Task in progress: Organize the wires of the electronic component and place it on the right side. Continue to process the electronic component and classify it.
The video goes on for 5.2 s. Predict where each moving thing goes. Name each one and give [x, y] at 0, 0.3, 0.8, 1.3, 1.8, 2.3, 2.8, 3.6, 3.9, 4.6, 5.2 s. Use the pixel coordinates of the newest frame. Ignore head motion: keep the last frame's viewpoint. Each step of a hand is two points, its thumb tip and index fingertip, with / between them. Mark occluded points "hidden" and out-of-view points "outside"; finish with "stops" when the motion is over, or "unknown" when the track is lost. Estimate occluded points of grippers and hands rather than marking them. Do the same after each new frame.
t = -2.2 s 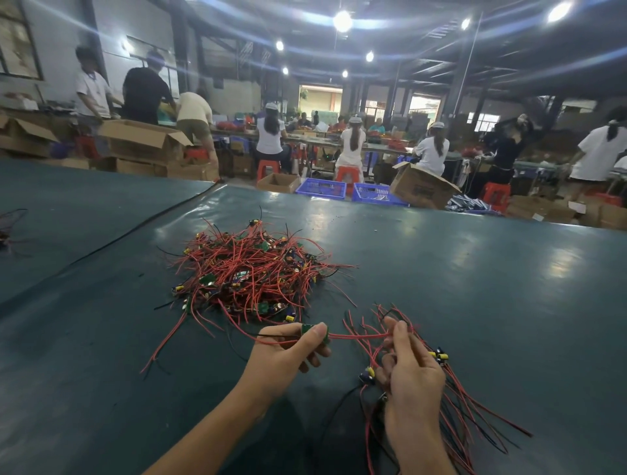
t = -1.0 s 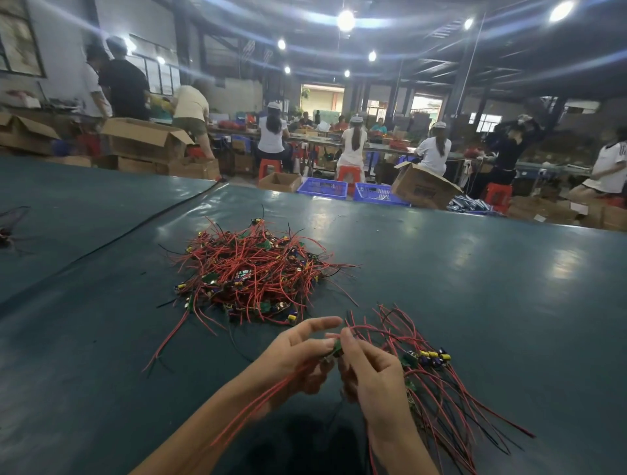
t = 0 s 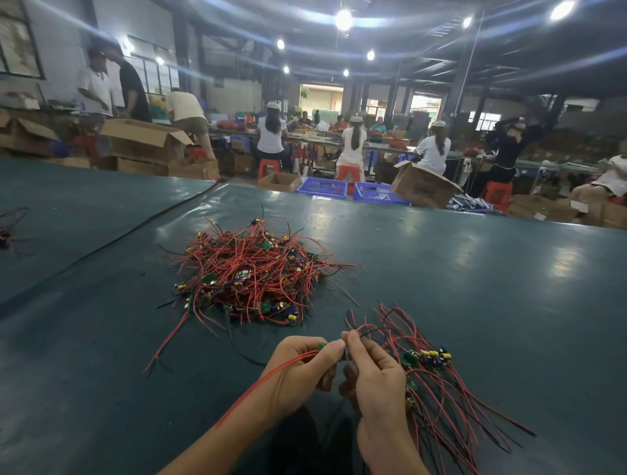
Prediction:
small circuit board with red and black wires: [325, 349] [334, 357] [334, 355] [314, 331] [372, 345] [376, 380] hidden hidden [374, 383] stops
small circuit board with red and black wires: hidden hidden hidden hidden hidden hidden [275, 310] [314, 325] [327, 312] [322, 345] [333, 348]
left hand: [344, 339]/[336, 377] [354, 354]/[343, 384] [352, 350]/[344, 384] [330, 325]/[328, 349] [353, 372]/[350, 366] [263, 325]/[256, 303] [284, 314]/[281, 320] [315, 313]/[335, 334] [310, 313]/[320, 312] [323, 328]/[308, 328] [333, 342]/[317, 345]
right hand: [346, 332]/[337, 333] [401, 328]/[392, 331] [359, 324]/[338, 336] [368, 322]/[354, 333] [379, 329]/[370, 339] [377, 340]/[375, 337] [359, 339]/[357, 339] [346, 348]/[332, 342] [367, 347]/[354, 334] [379, 332]/[380, 324] [344, 334]/[330, 354]

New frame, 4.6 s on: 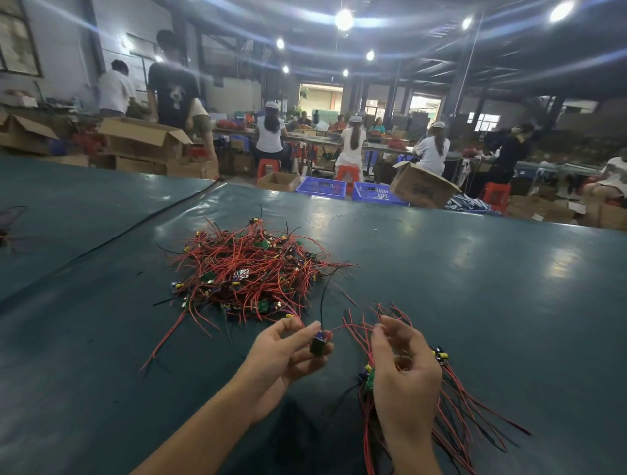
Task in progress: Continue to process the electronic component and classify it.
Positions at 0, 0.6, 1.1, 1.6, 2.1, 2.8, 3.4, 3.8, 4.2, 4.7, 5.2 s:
small circuit board with red and black wires: [318, 344] [329, 347] [338, 340] [333, 338] [323, 347] [313, 330] [313, 331] [332, 347] [348, 333] [316, 349] [314, 348]
left hand: [320, 327]/[305, 327] [330, 341]/[314, 344] [330, 334]/[311, 339] [338, 325]/[355, 352] [340, 339]/[336, 365] [336, 326]/[325, 353] [323, 322]/[318, 350] [338, 330]/[336, 365] [344, 366]/[346, 351] [336, 336]/[330, 370] [344, 339]/[336, 374]
right hand: [375, 332]/[377, 323] [341, 333]/[326, 353] [350, 328]/[339, 329] [338, 338]/[323, 335] [386, 324]/[372, 324] [396, 321]/[381, 321] [379, 319]/[336, 335] [334, 339]/[323, 345] [353, 331]/[340, 330] [360, 329]/[348, 331] [339, 331]/[321, 343]

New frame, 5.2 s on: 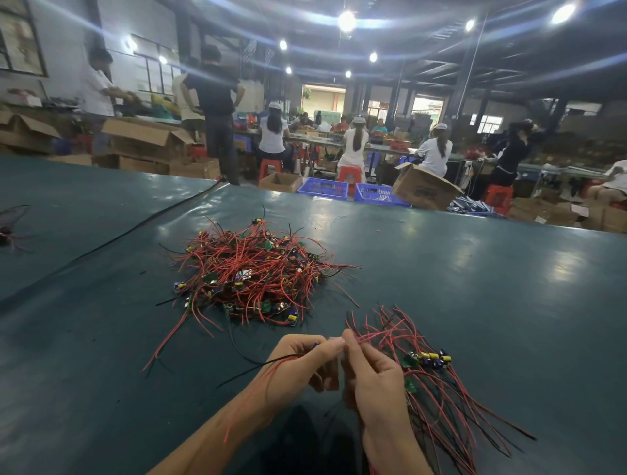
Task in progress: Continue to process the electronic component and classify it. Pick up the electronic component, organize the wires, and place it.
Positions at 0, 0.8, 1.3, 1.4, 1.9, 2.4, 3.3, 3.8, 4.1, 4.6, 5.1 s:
small circuit board with red and black wires: [318, 349] [326, 344] [381, 361] [379, 362] [358, 370] stops
small circuit board with red and black wires: hidden hidden hidden hidden hidden hidden hidden hidden [287, 287] [301, 302] [313, 323]
left hand: [348, 340]/[340, 375] [356, 344]/[346, 359] [326, 342]/[326, 348] [303, 330]/[304, 325] [262, 326]/[247, 297] [271, 329]/[263, 297] [276, 316]/[277, 300] [294, 286]/[288, 272] [291, 285]/[288, 281] [280, 327]/[290, 325] [302, 348]/[294, 347]
right hand: [343, 332]/[325, 344] [345, 331]/[332, 341] [394, 330]/[376, 352] [389, 335]/[382, 340] [331, 353]/[337, 329] stops

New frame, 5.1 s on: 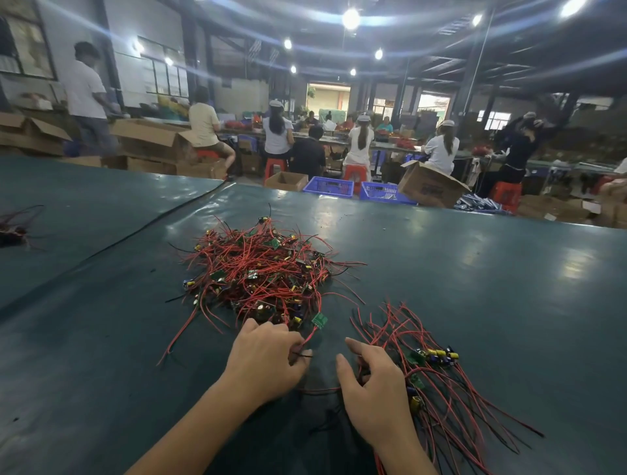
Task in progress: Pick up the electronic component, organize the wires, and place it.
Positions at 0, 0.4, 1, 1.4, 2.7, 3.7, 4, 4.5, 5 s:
small circuit board with red and black wires: [319, 320] [346, 320] [377, 324] [393, 332] [382, 327] [383, 335] [394, 328] [352, 337] [329, 342]
left hand: [309, 344]/[302, 344] [324, 328]/[322, 330] [331, 348]/[338, 344] [356, 389]/[366, 350] [271, 326]/[273, 326] [321, 355]/[299, 355] [331, 325]/[361, 351] [337, 328]/[342, 357] [347, 337]/[345, 366]
right hand: [339, 351]/[345, 331] [353, 335]/[360, 315] [374, 331]/[378, 326] [394, 331]/[394, 330] [380, 332]/[380, 321] [373, 337]/[381, 318] [388, 334]/[390, 315] [362, 328]/[351, 330] [342, 338]/[341, 342]

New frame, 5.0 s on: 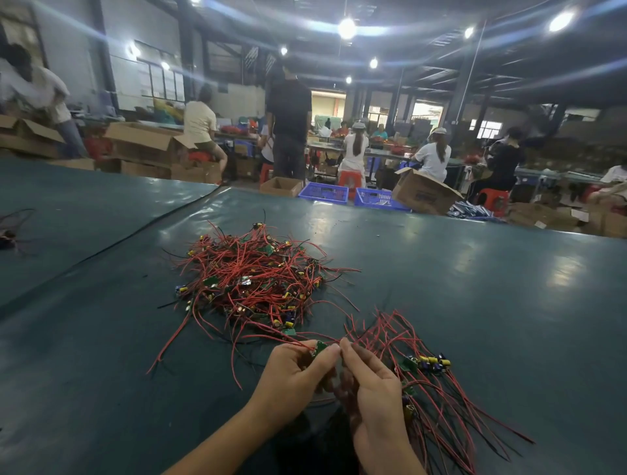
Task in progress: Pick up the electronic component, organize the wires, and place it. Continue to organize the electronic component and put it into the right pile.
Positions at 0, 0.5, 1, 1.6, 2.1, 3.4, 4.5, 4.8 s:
small circuit board with red and black wires: [321, 350] [314, 344] [310, 334] [321, 342] [344, 351] [328, 340] [334, 349] [371, 367]
left hand: [340, 345]/[337, 374] [333, 339]/[334, 365] [328, 331]/[329, 357] [332, 329]/[328, 364] [323, 341]/[330, 362] [325, 326]/[330, 362] [350, 353]/[347, 351] [324, 358]/[325, 328]
right hand: [335, 346]/[334, 349] [367, 331]/[361, 339] [389, 329]/[374, 329] [363, 331]/[331, 341] [357, 340]/[350, 346] [400, 329]/[388, 328] [346, 336]/[330, 347] [380, 338]/[362, 358]

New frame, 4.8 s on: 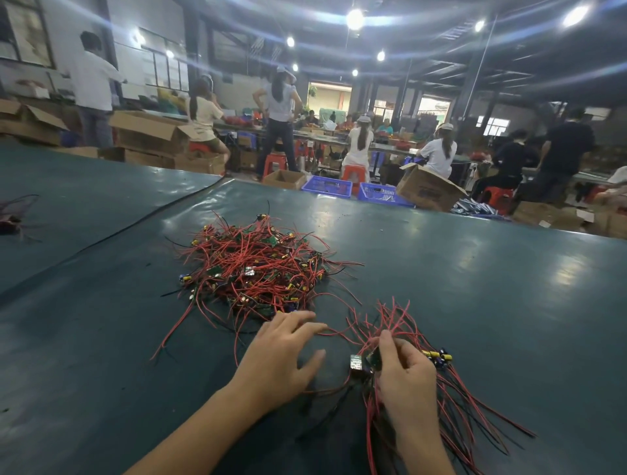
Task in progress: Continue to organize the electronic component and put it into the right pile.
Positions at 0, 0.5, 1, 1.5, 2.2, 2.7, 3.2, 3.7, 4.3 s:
small circuit board with red and black wires: [374, 358] [378, 372] hidden hidden hidden hidden hidden [372, 384] [372, 384]
small circuit board with red and black wires: [289, 326] [285, 333] [303, 314] [296, 300] [352, 331] [350, 344] [353, 337] [340, 326] [333, 324]
left hand: [327, 349]/[328, 319] [290, 335]/[294, 317] [313, 323]/[308, 310] [305, 303]/[302, 284] [349, 344]/[344, 370] [352, 343]/[358, 336] [353, 341]/[357, 332] [333, 326]/[340, 323] [328, 318]/[334, 324]
right hand: [383, 330]/[364, 349] [358, 346]/[362, 336] [357, 334]/[349, 339] [351, 340]/[360, 326] [372, 328]/[353, 329] [355, 328]/[334, 338] [370, 326]/[357, 323] [406, 319]/[388, 328] [410, 325]/[396, 322]

